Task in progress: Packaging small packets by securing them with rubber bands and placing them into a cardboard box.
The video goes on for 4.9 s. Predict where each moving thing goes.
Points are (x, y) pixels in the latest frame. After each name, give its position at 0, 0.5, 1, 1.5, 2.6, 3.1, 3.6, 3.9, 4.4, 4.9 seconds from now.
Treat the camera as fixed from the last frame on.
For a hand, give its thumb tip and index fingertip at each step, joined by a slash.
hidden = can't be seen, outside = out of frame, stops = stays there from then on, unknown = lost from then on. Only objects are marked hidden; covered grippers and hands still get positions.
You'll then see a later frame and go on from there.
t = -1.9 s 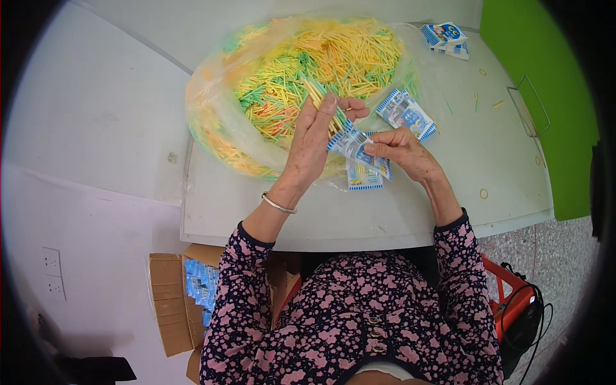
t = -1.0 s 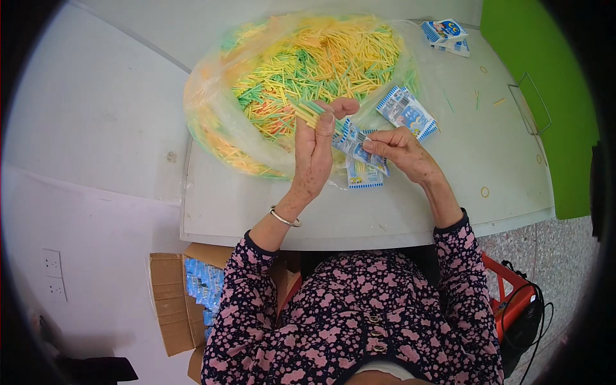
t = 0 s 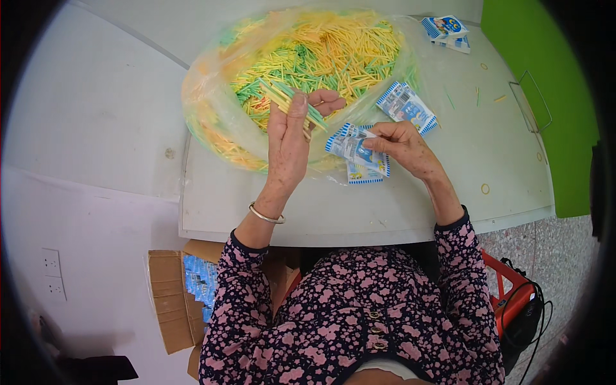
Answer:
blue and white plastic packet: (355, 147) (354, 142) (357, 146) (357, 151) (354, 151) (347, 133) (345, 121) (355, 128) (356, 168) (356, 168)
bunch of yellow and green sticks: (293, 106) (304, 106) (311, 109) (304, 109) (320, 123) (354, 141) (349, 130) (355, 140) (357, 172) (357, 172)
left hand: (299, 93)/(313, 96) (305, 91)/(318, 96) (313, 94)/(343, 110) (307, 95)/(338, 107) (329, 125)/(337, 114) (345, 134)/(335, 106) (347, 115)/(338, 95) (360, 120)/(353, 100) (349, 140)/(343, 116) (361, 114)/(352, 94)
right hand: (367, 144)/(365, 148) (366, 145)/(371, 156) (367, 146)/(368, 158) (365, 151)/(368, 163) (361, 146)/(354, 144) (361, 135)/(352, 123) (357, 133)/(348, 129) (358, 142)/(351, 139) (406, 111)/(413, 100) (421, 98)/(421, 92)

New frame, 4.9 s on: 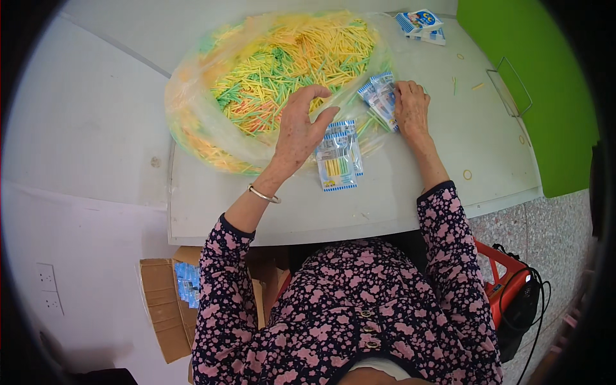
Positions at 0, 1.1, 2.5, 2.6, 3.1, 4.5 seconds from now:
blue and white plastic packet: (382, 100) (342, 131) (354, 103) (341, 92) (263, 64) (313, 110)
bunch of yellow, pink and green sticks: hidden hidden (251, 89) (246, 88) (277, 104) (256, 77)
left hand: (334, 111)/(325, 93) (327, 116)/(324, 111) (251, 98)/(247, 98) (251, 93)/(250, 99) (285, 98)/(294, 104) (257, 58)/(269, 62)
right hand: (396, 92)/(395, 86) (351, 126)/(362, 132) (361, 102)/(364, 114) (350, 94)/(345, 98) (270, 66)/(266, 71) (326, 108)/(322, 113)

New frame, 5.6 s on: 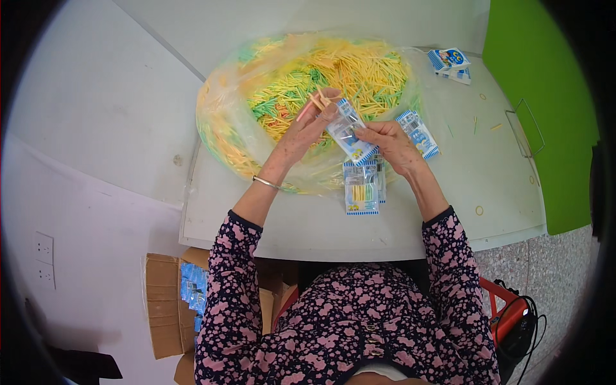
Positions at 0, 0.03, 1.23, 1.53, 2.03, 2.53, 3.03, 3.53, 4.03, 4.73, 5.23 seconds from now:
blue and white plastic packet: (350, 132) (349, 129) (352, 126) (356, 131) (362, 166) (362, 194) stops
blue and white plastic packet: (418, 134) (418, 134) (418, 134) (418, 134) (418, 134) (411, 136) (380, 144) (367, 163) (376, 142) (385, 142) (373, 111)
bunch of yellow, pink and green sticks: (317, 103) (315, 101) (355, 133) (358, 139) (363, 173) (363, 199) stops
left hand: (332, 105)/(342, 97) (331, 104)/(338, 94) (346, 117)/(350, 104) (360, 126)/(357, 116) (366, 158)/(363, 144) (370, 151)/(361, 134) (364, 136)/(361, 140) (364, 151)/(359, 151) (269, 137)/(274, 131) (275, 128)/(277, 122) (288, 92)/(294, 96)
right hand: (358, 133)/(350, 135) (357, 131)/(349, 133) (354, 137)/(349, 136) (358, 147)/(353, 148) (407, 136)/(412, 129) (417, 133)/(420, 125) (383, 145)/(388, 130) (381, 156)/(381, 158) (393, 139)/(395, 149) (393, 138)/(390, 145) (380, 114)/(373, 115)

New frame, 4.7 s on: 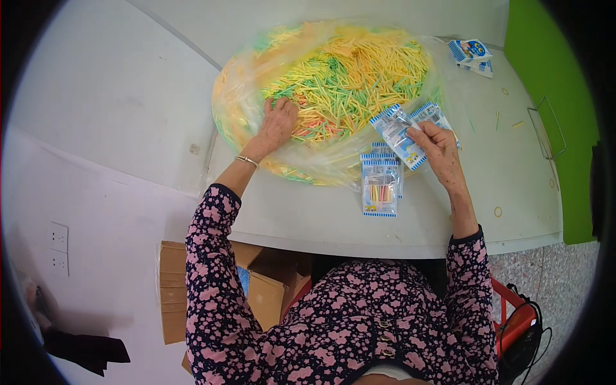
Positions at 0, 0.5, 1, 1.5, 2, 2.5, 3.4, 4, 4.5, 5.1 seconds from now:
blue and white plastic packet: (400, 137) (389, 103) (366, 84) (360, 88) (378, 131) (381, 135) (383, 127) (388, 132) (387, 138) (388, 129)
bunch of yellow sticks: hidden (304, 91) (338, 97) (318, 93) (339, 85) (346, 98) (383, 134) (386, 139) (384, 144) (383, 134)
left hand: (292, 118)/(294, 112) (303, 81)/(310, 85) (341, 89)/(343, 88) (308, 75)/(318, 77) (330, 62)/(351, 72) (349, 79)/(369, 92) (354, 96)/(361, 93) (345, 93)/(346, 88) (365, 106)/(370, 94) (374, 108)/(372, 89)
right hand: (411, 131)/(409, 138) (398, 105)/(391, 106) (363, 90)/(356, 88) (377, 85)/(371, 88) (390, 126)/(383, 129) (392, 134)/(385, 137) (393, 127)/(386, 130) (397, 131)/(388, 131) (395, 136)/(386, 135) (394, 131)/(384, 127)

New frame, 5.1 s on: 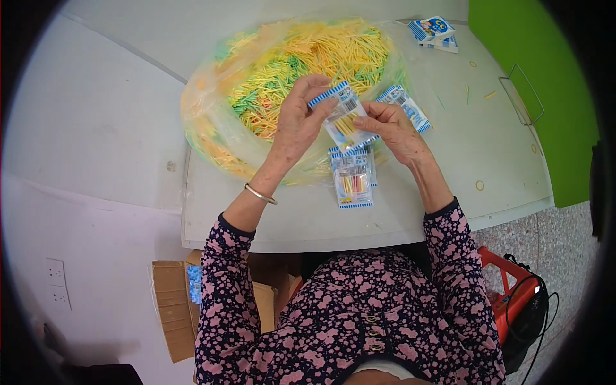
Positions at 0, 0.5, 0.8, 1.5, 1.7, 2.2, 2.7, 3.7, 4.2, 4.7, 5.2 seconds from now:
blue and white plastic packet: (344, 117) (349, 125) (357, 124) (373, 104) (371, 107) (359, 122) (348, 139) (352, 141) (355, 143) (354, 165) (350, 170)
blue and white plastic packet: (404, 107) (404, 107) (404, 107) (404, 107) (404, 107) (404, 107) (404, 107) (404, 107) (404, 107) (397, 111) (388, 108)
bunch of yellow sticks: (346, 124) (350, 132) (358, 131) (372, 111) (370, 114) (360, 128) (349, 145) (352, 149) (354, 151) (351, 173) (350, 173)
left hand: (334, 99)/(330, 82) (351, 113)/(343, 88) (337, 106)/(328, 83) (308, 134)/(302, 135) (306, 133)/(304, 133) (297, 104)/(293, 108) (316, 114)/(314, 111) (347, 116)/(350, 101) (351, 137)/(357, 111) (350, 160)/(355, 139) (371, 113)/(355, 95)
right hand: (357, 119)/(349, 117) (355, 136)/(349, 133) (360, 133)/(356, 134) (375, 114)/(367, 111) (372, 118)/(365, 115) (362, 128)/(360, 132) (352, 145)/(361, 155) (355, 153)/(351, 156) (355, 150)/(354, 154) (403, 116)/(414, 106) (391, 112)/(395, 99)

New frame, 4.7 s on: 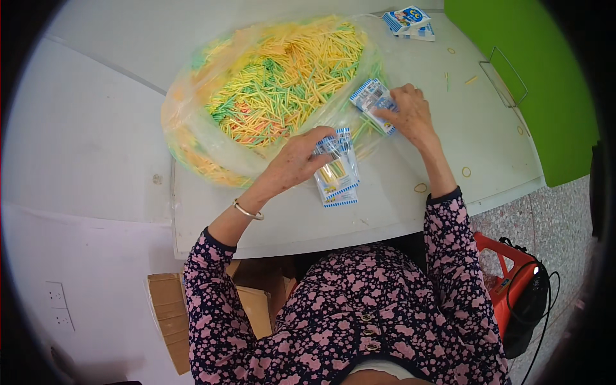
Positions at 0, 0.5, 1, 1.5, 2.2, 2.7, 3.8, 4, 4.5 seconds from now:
blue and white plastic packet: (375, 105) (365, 102) (339, 112) (335, 136) (337, 120) (339, 119) (330, 121) (331, 125) (328, 131)
bunch of green sticks: hidden hidden hidden hidden hidden hidden (281, 93) (288, 86) (300, 97)
left hand: (331, 158)/(335, 137) (348, 109)/(332, 92) (328, 110)/(327, 108) (325, 122)/(322, 119) (203, 130)/(211, 116) (220, 123)/(222, 114) (267, 73)/(278, 79) (274, 65)/(286, 74) (287, 76)/(298, 84)
right hand: (383, 109)/(394, 99) (369, 107)/(372, 94) (346, 116)/(347, 98) (341, 130)/(356, 136) (349, 116)/(352, 123) (350, 116)/(354, 123) (338, 119)/(336, 128) (341, 121)/(338, 131) (336, 128)/(333, 135)

